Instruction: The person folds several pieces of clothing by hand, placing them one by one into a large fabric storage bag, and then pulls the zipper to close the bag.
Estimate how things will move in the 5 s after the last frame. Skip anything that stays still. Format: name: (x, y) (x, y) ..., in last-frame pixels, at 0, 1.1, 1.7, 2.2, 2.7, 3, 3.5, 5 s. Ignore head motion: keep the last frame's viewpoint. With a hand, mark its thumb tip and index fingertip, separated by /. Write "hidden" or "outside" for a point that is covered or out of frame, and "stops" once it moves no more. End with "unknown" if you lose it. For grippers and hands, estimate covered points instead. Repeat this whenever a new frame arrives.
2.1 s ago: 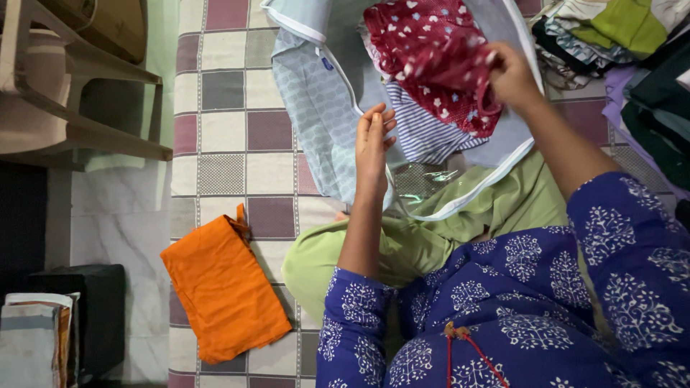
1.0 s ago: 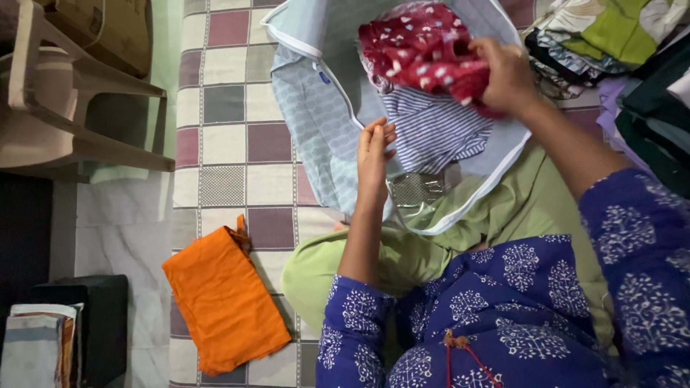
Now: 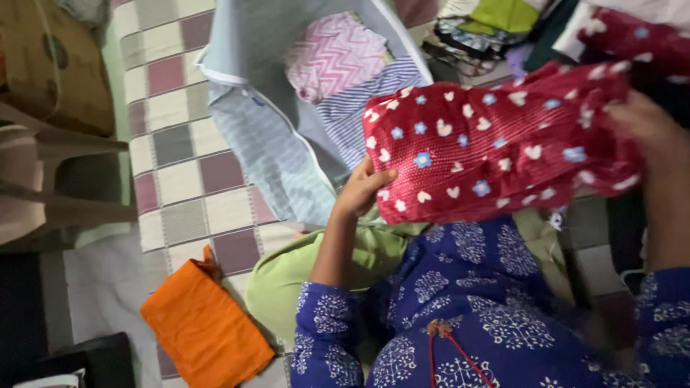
red heart-print fleece garment: (496, 145) (478, 155) (482, 162) (398, 170) (492, 162) (556, 112) (540, 115) outside
left hand: (391, 171)/(394, 147) (514, 206)/(523, 146) (424, 150)/(420, 127) (368, 156)/(378, 135) (440, 131)/(469, 127) (454, 77)/(489, 78) (485, 90)/(444, 59) (503, 8)/outside
right hand: (591, 107)/(590, 84) (566, 134)/(526, 118) (519, 133)/(526, 104) (435, 145)/(430, 82) (566, 197)/(557, 87) (615, 146)/(642, 83) (520, 140)/(543, 110) (688, 37)/outside

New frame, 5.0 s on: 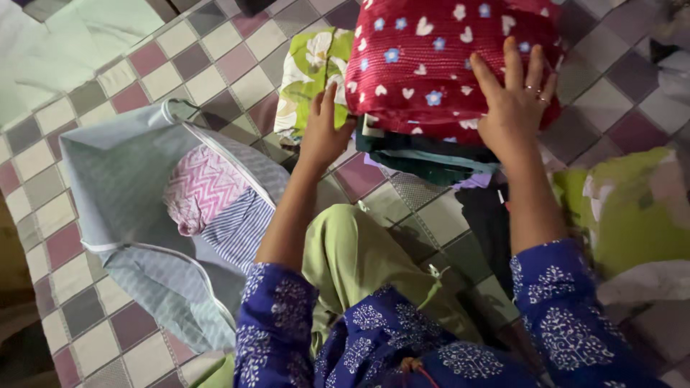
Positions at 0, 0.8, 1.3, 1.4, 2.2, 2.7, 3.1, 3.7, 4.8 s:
red heart-print fleece garment: (453, 65) (445, 99) stops
blue and white striped garment: (239, 228) (239, 228) (239, 228) (239, 228) (260, 238) (270, 227) (197, 318) (212, 308) (380, 240)
light blue fabric storage bag: (167, 221) (167, 221) (240, 242) (243, 240) (259, 237) (270, 227) (188, 203) stops
left hand: (353, 121)/(331, 83) (236, 284)/(217, 274) (270, 260)/(256, 250) (268, 258)/(260, 247) (268, 262)/(263, 253) (259, 263)/(259, 253) (255, 262)/(266, 243) (244, 277)/(259, 256) (322, 259)/(322, 228)
right hand: (495, 108)/(474, 62) (339, 247)/(310, 213) (300, 282)/(285, 262) (288, 272)/(273, 249) (292, 253)/(279, 249) (300, 223)/(295, 208) (267, 289)/(262, 280) (273, 243)/(263, 206) (454, 214)/(447, 191)

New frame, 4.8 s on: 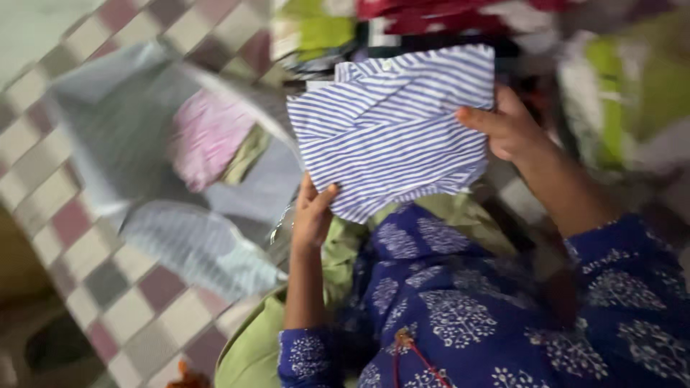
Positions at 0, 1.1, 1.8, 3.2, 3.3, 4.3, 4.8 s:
blue and white striped garment: (394, 135) outside outside stops
pink zigzag garment: (210, 135) (210, 135) (210, 135) (210, 135) (210, 135) (241, 150) (242, 152)
light blue fabric storage bag: (178, 172) (178, 172) (178, 172) (297, 188) (299, 187) (274, 199) (264, 204)
left hand: (335, 187)/(330, 159) (602, 74)/(664, 34) (527, 149)/(559, 108) (280, 229)/(261, 227) (280, 229)/(264, 226) (283, 232)/(271, 228) (283, 233)/(271, 230)
right hand: (463, 111)/(453, 89) outside (641, 125)/(649, 115) (318, 244)/(302, 235) (298, 226)/(280, 213) (268, 192)/(254, 174) (270, 183)/(252, 177)

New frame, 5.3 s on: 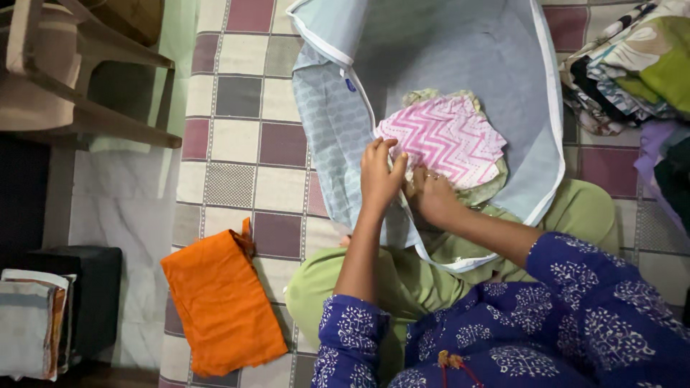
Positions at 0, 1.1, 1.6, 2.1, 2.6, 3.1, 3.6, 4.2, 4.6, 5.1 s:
pink zigzag garment: (442, 140) (445, 171) (443, 159) (407, 158) (505, 137) outside outside outside outside outside
light blue fabric storage bag: (429, 124) (384, 42) stops
left hand: (404, 156)/(394, 143) (420, 178)/(413, 138) (406, 162)/(413, 142) (453, 198)/(458, 169) (421, 172)/(430, 163) (548, 178)/(558, 172) outside (674, 290)/(680, 283) (626, 316)/(630, 295) (630, 319)/(611, 305)
right hand: (413, 187)/(409, 176) (453, 172)/(446, 167) (478, 169)/(489, 150) (396, 181)/(399, 157) (502, 141)/(518, 121) outside outside outside outside outside

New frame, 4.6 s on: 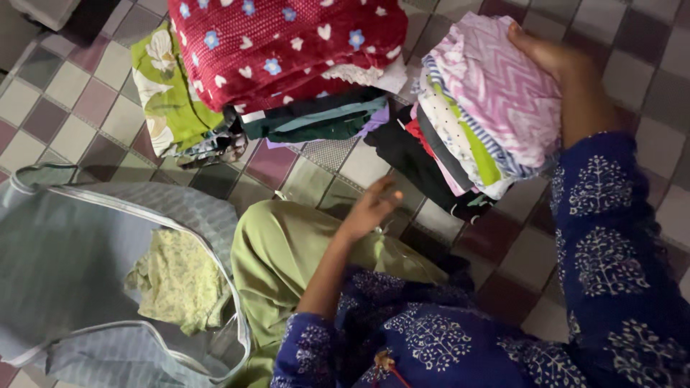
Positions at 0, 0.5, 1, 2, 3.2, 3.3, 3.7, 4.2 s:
pink zigzag garment: (498, 88) (503, 103) (496, 120) (476, 88) stops
pale yellow floral garment: (180, 280) (180, 280) (180, 280) (180, 280) (239, 261) (242, 263) (230, 271) (209, 284)
left hand: (397, 195)/(392, 177) (433, 168)/(425, 173) (437, 178)/(434, 183) (247, 243)/(249, 234) (194, 327)/(193, 319) (196, 326)/(196, 318) (193, 324)/(194, 312) (192, 325)/(204, 303)
right hand: (509, 31)/(518, 33) (494, 48)/(500, 70) (491, 59)/(491, 65) (329, 160)/(323, 139) (261, 251)/(249, 219) (262, 249)/(255, 218) (248, 256)/(245, 244) (232, 273)/(205, 262)

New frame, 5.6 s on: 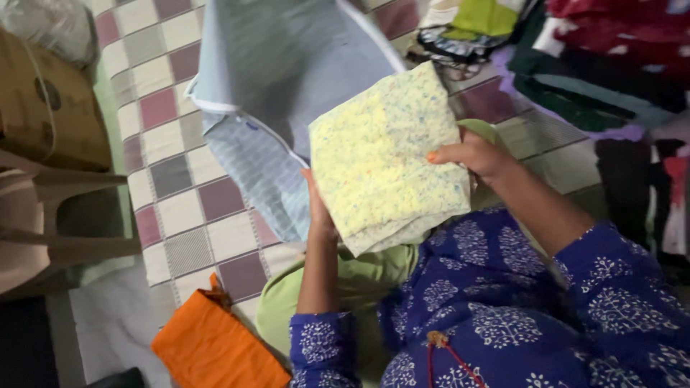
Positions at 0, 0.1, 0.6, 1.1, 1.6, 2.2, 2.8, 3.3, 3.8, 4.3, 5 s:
pale yellow floral garment: (388, 156) (420, 140) outside outside outside hidden hidden hidden hidden hidden hidden
light blue fabric storage bag: (286, 108) (286, 108) (286, 108) (286, 108) (286, 108) (331, 108) (304, 121) (286, 134) (283, 161) (290, 154) (282, 174)
left hand: (306, 168)/(351, 153) (323, 162)/(370, 151) (539, 33)/outside outside (378, 142)/(361, 110) (347, 173)/(341, 164) (256, 214)/(231, 207) (244, 220)/(211, 219) (371, 181)/(345, 162) (412, 201)/(405, 166) (372, 185)/(372, 162)
right hand: (436, 158)/(418, 139) (460, 143)/(443, 120) outside outside (518, 60)/(520, 49) (381, 193)/(366, 179) (388, 153)/(383, 134) (409, 121)/(408, 98) (384, 219)/(376, 206) (378, 94)/(378, 96) (373, 180)/(354, 171)

